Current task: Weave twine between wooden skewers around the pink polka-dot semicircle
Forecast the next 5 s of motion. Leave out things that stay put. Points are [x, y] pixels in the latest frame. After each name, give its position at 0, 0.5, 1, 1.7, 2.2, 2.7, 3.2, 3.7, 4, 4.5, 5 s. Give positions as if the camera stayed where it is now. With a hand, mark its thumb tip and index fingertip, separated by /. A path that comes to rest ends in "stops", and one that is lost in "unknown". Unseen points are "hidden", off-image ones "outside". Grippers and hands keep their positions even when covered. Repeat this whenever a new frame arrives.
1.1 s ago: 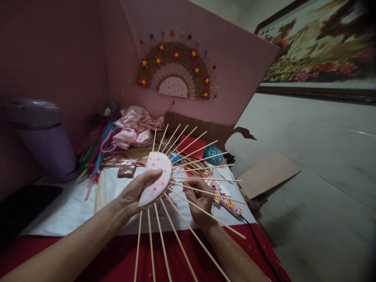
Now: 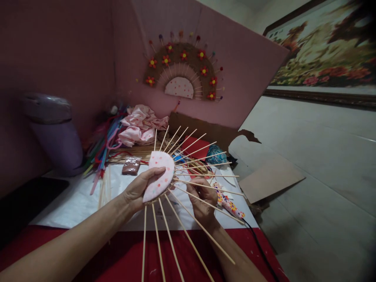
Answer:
pink polka-dot semicircle with wooden skewers: [162, 176] [162, 173] [160, 174] [156, 171] [158, 173] [165, 180] [168, 184] [169, 184] [167, 186] [166, 187] [160, 179]
left hand: [165, 172]/[170, 171] [163, 171]/[169, 169] [162, 171]/[169, 168] [158, 168]/[165, 167] [161, 168]/[167, 169] [169, 175]/[175, 175] [170, 177]/[178, 179] [171, 179]/[178, 180] [170, 181]/[176, 179] [171, 185]/[177, 182] [163, 177]/[169, 173]
right hand: [189, 187]/[188, 189] [186, 185]/[186, 185] [186, 186]/[186, 187] [191, 185]/[190, 186] [190, 183]/[189, 183] [185, 183]/[183, 185] [185, 182]/[184, 183] [185, 183]/[184, 184] [187, 182]/[185, 183] [187, 185]/[184, 185] [198, 179]/[196, 178]

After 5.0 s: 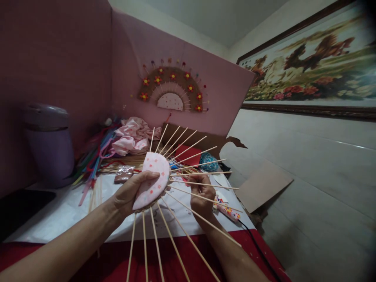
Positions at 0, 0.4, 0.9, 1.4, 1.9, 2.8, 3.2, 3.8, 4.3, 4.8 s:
pink polka-dot semicircle with wooden skewers: [155, 180] [147, 174] [147, 174] [149, 176] [155, 184] [156, 191] [157, 192] [154, 190] [148, 189] [144, 188]
thin pink twine: [188, 179] [202, 179] [204, 176] [181, 179] [177, 183] [177, 187] [178, 185] [186, 177] [202, 174] [203, 176]
left hand: [158, 178]/[163, 175] [152, 172]/[157, 168] [150, 173]/[156, 171] [154, 169]/[159, 169] [159, 176]/[165, 176] [160, 184]/[163, 185] [163, 184]/[167, 186] [159, 183]/[162, 181] [155, 183]/[157, 183] [152, 184]/[155, 186]
right hand: [191, 179]/[190, 178] [211, 173]/[214, 170] [216, 167]/[216, 168] [184, 183]/[181, 185] [172, 191]/[164, 187] [172, 188]/[175, 194] [173, 184]/[177, 191] [191, 176]/[188, 176] [213, 170]/[212, 170] [212, 164]/[209, 167]

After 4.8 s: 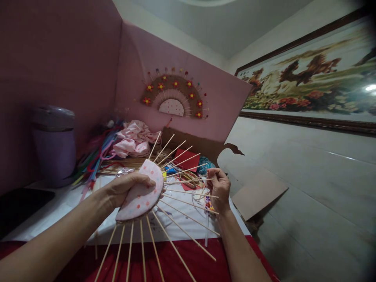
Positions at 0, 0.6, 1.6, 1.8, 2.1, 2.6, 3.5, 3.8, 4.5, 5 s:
pink polka-dot semicircle with wooden skewers: [145, 190] [152, 197] [154, 199] [154, 201] [154, 204] [148, 201] [145, 203] [144, 209] [156, 225] [157, 222]
thin pink twine: [202, 180] hidden [176, 186] [177, 187] [178, 187] [201, 180] [202, 181] [202, 181] [189, 183] [178, 185]
left hand: [153, 186]/[155, 188] [160, 182]/[165, 188] [163, 183]/[166, 186] [164, 183]/[166, 188] [164, 186]/[167, 189] [160, 184]/[164, 188] [160, 187]/[163, 192] [161, 193]/[165, 197] [173, 192]/[179, 197] [172, 192]/[176, 196]

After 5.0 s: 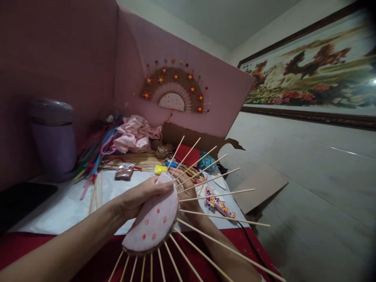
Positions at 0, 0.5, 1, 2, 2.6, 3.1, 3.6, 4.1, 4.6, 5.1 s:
pink polka-dot semicircle with wooden skewers: [157, 215] [155, 209] [157, 215] [168, 179] [193, 168] [193, 170] [197, 171] [208, 168] [212, 168] [211, 169]
thin pink twine: [179, 179] [177, 181] [179, 180] hidden [173, 191] [165, 187] [167, 182] [163, 192] [159, 185] [158, 183]
left hand: [173, 185]/[177, 190] [165, 172]/[168, 181] [171, 180]/[173, 183] [165, 158]/[161, 154] [187, 170]/[184, 165] [168, 175]/[166, 180] [166, 171]/[165, 174] [158, 163]/[156, 171] [154, 158]/[149, 163] [149, 153]/[142, 157]
right hand: [175, 181]/[169, 175] [174, 180]/[173, 186] [176, 177]/[176, 181] unknown

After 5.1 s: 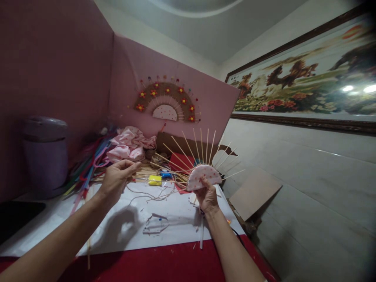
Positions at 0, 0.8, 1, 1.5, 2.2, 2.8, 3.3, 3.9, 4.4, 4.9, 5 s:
pink polka-dot semicircle with wooden skewers: [204, 177] [198, 180] [199, 179] [199, 178] [203, 177] [202, 177] [193, 178] [199, 176] stops
thin pink twine: [151, 194] [154, 200] [150, 200] [151, 197] [157, 195] [167, 191] [168, 197] [165, 194] [160, 195] [166, 193] [168, 194]
left hand: [142, 165]/[135, 169] [152, 182]/[149, 185] [152, 178]/[150, 182] [149, 172]/[145, 174] [146, 176]/[155, 174] [159, 194]/[166, 188] [164, 216]/[173, 215] [154, 186]/[156, 184] [149, 177]/[152, 176] [159, 188]/[163, 185] [163, 194]/[167, 193]
right hand: [201, 177]/[202, 174] [197, 180]/[196, 175] [198, 180]/[196, 175] [196, 179]/[197, 176] [201, 177]/[202, 174] [201, 176]/[199, 171] [195, 176]/[191, 172] [200, 175]/[198, 172] stops

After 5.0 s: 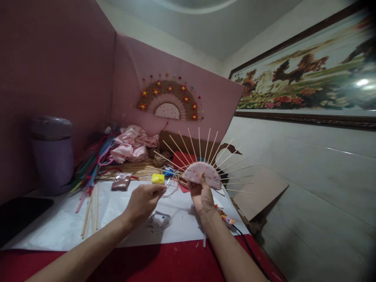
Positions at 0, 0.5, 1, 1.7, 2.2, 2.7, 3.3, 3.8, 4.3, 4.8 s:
pink polka-dot semicircle with wooden skewers: [202, 175] [194, 177] [191, 179] [193, 182] [193, 182] [192, 182] [190, 182] [187, 182] [186, 183] [184, 183]
thin pink twine: [170, 192] [168, 195] [165, 196] [162, 207] [161, 209] [161, 206] [161, 207] [159, 208] [164, 202] [165, 191]
left hand: [166, 191]/[169, 190] [171, 210]/[176, 215] [170, 191]/[171, 186] [170, 190]/[175, 189] [170, 187]/[173, 192] [168, 186]/[169, 186] [169, 186]/[169, 188] [170, 187]/[169, 191] [169, 190]/[171, 190] [165, 186]/[167, 185]
right hand: [202, 173]/[200, 171] [194, 176]/[193, 174] [194, 178]/[189, 174] [186, 181]/[181, 179] [189, 180]/[180, 179] [189, 179]/[179, 178] [189, 178]/[181, 179] [188, 178]/[179, 183] [185, 179]/[179, 185] [182, 181]/[175, 186]

